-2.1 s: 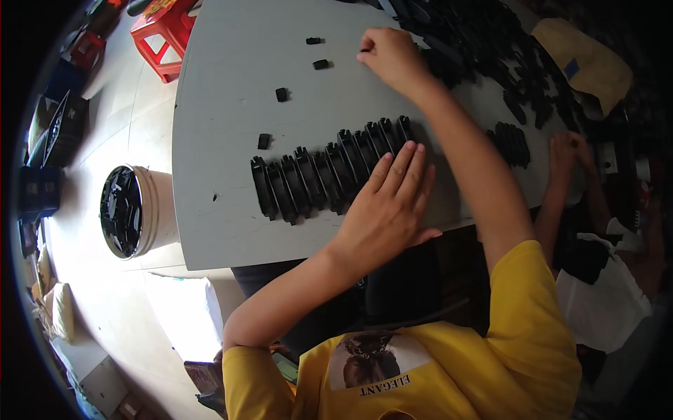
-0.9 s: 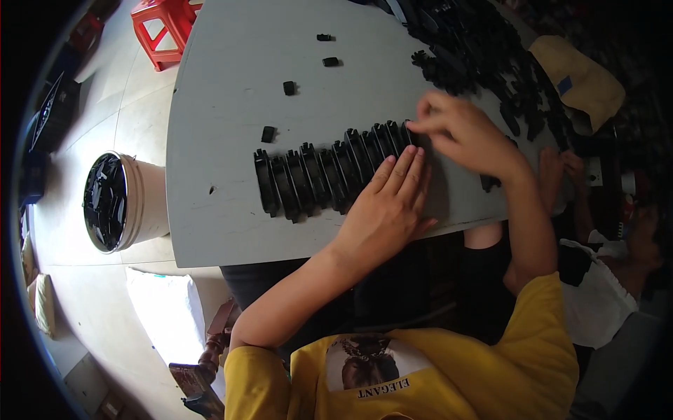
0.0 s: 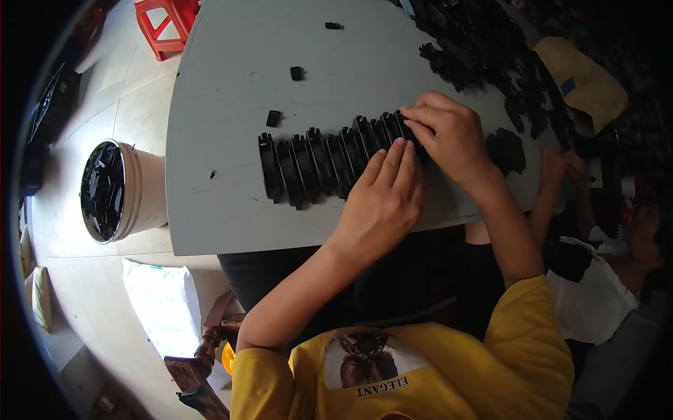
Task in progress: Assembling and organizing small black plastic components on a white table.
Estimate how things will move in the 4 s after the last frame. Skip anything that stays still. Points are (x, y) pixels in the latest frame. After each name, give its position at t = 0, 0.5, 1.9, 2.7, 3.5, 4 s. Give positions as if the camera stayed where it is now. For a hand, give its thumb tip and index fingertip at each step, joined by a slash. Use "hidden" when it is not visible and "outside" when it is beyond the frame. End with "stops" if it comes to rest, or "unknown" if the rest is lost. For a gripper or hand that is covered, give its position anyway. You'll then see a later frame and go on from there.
small black plastic clip: (332, 25) (332, 25) (332, 25) (378, 125) hidden hidden
row of long black plastic shells: (339, 161) (343, 158) (341, 155) (339, 156) (344, 152) (351, 147)
left hand: (415, 189)/(413, 158) (407, 191)/(411, 165) (393, 198)/(396, 170) (387, 189)/(391, 167) (384, 190)/(385, 167) (380, 188)/(385, 169)
right hand: (411, 120)/(405, 110) (388, 100)/(378, 91) (378, 59)/(366, 56) (386, 123)/(388, 117) (412, 98)/(397, 87) (467, 83)/(462, 73)

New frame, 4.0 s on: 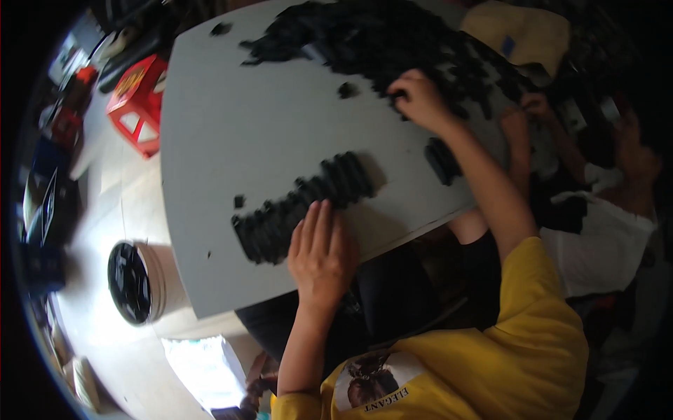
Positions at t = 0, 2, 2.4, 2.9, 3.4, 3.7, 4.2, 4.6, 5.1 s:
small black plastic clip: hidden hidden hidden (277, 100) (279, 97) (311, 162) (303, 182) hidden hidden
small black plastic clip: hidden hidden hidden (283, 144) (283, 144) (283, 144) (283, 144) (289, 137) (299, 195)
bunch of long black plastic pieces: (271, 52) (261, 54) (241, 93) stops
row of long black plastic shells: (303, 206) (305, 216) (299, 219) (302, 214) (303, 212) (298, 218) stops
left hand: (339, 230)/(337, 213) (339, 242)/(335, 221) (341, 242)/(339, 223) (344, 237)/(340, 215) (349, 233)/(342, 214) (342, 231)/(334, 210) (340, 229)/(333, 208) (337, 237)/(332, 213) (324, 239)/(318, 220)
right hand: (398, 98)/(390, 92) (268, 70)/(261, 54) (254, 108)/(243, 88) (302, 65)/(300, 64) (282, 98)/(281, 94) (314, 157)/(307, 154) (317, 182)/(312, 180) (290, 135)/(283, 127) (306, 192)/(303, 188)

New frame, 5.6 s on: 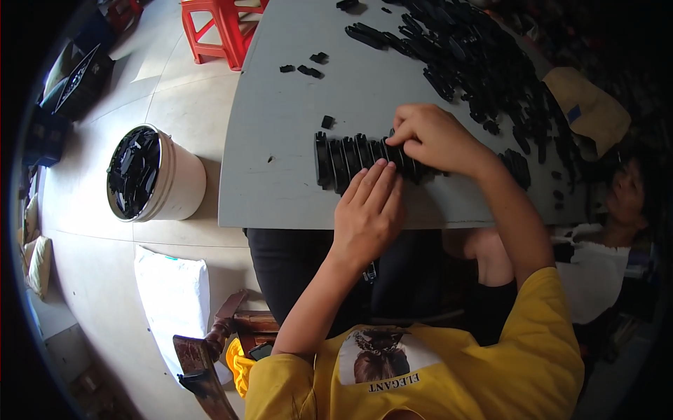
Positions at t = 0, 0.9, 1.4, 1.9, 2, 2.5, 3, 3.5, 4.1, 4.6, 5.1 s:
small black plastic clip: (328, 122) (380, 143) (376, 144) hidden hidden hidden hidden hidden hidden hidden hidden
small black plastic clip: (314, 72) (314, 72) (314, 72) (314, 72) (314, 72) (365, 84) (361, 141) hidden hidden hidden hidden
small black plastic clip: (304, 69) (304, 69) (304, 69) (304, 69) (304, 69) (304, 69) (304, 69) (304, 69) (326, 84) (347, 145) hidden
left hand: (394, 197)/(397, 176) (375, 189)/(375, 164) unknown
right hand: (399, 140)/(392, 136) (387, 147)/(382, 135) (385, 146)/(381, 139) (384, 137)/(370, 136) (359, 100)/(351, 95) (359, 91)/(353, 85) (372, 148)/(370, 144) (366, 144)/(362, 144) (333, 86)/(331, 82) (360, 142)/(360, 137) (357, 128)/(356, 129)

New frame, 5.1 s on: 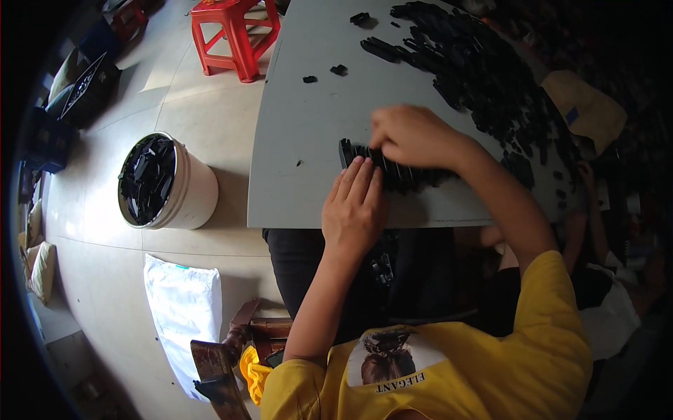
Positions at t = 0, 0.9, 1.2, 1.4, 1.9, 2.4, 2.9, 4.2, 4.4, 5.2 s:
gray metal rod: hidden hidden hidden hidden hidden hidden hidden (414, 320) (465, 261) (475, 129)
small black plastic clip: (309, 80) (364, 148) (363, 151) (364, 151) hidden hidden hidden hidden hidden hidden
small black plastic clip: (342, 68) (342, 68) (342, 68) (342, 68) (342, 68) (376, 82) hidden hidden hidden hidden
row of long black plastic shells: (400, 170) (400, 161) (401, 161) (401, 160) (404, 165) (401, 164) (404, 167) (404, 159) (412, 160) (398, 160)
left hand: (377, 187)/(377, 167) (376, 188)/(377, 173) (375, 189)/(377, 175) (376, 188)/(378, 176) (377, 192)/(376, 183) (378, 189)/(378, 179) (375, 190)/(374, 181) (351, 184)/(360, 170) (380, 181)/(392, 165) (435, 192)/(446, 162)
right hand: (379, 135)/(377, 136) (373, 150)/(365, 141) (373, 152)/(370, 145) (374, 151)/(371, 145) (363, 91)/(351, 86) (374, 87)/(370, 78) (361, 145)/(366, 142) (436, 332)/(441, 323) (473, 300)/(463, 288) (483, 196)/(488, 159)

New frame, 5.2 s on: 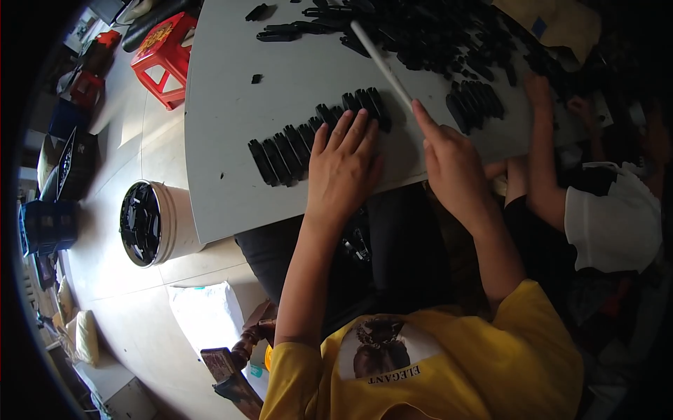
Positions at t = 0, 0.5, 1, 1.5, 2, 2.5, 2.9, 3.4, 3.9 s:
gray metal rod: (387, 71) (371, 60) (358, 53) (349, 56) (328, 65) (323, 84) (334, 64) (301, 105) (296, 133)
left hand: (374, 154)/(373, 118) (370, 152)/(366, 122) (351, 155)/(346, 133) (339, 160)/(340, 142) (313, 169)/(310, 148) (301, 179)/(295, 157) (309, 184)/(303, 163) (311, 186)/(306, 161) (305, 194)/(300, 169)
right hand: (428, 142)/(416, 99) (416, 143)/(403, 95) (408, 149)/(390, 100) (394, 156)/(376, 105) (385, 165)/(355, 118) (382, 168)/(353, 129) (388, 164)/(357, 119) (374, 168)/(339, 130) (363, 181)/(325, 152)

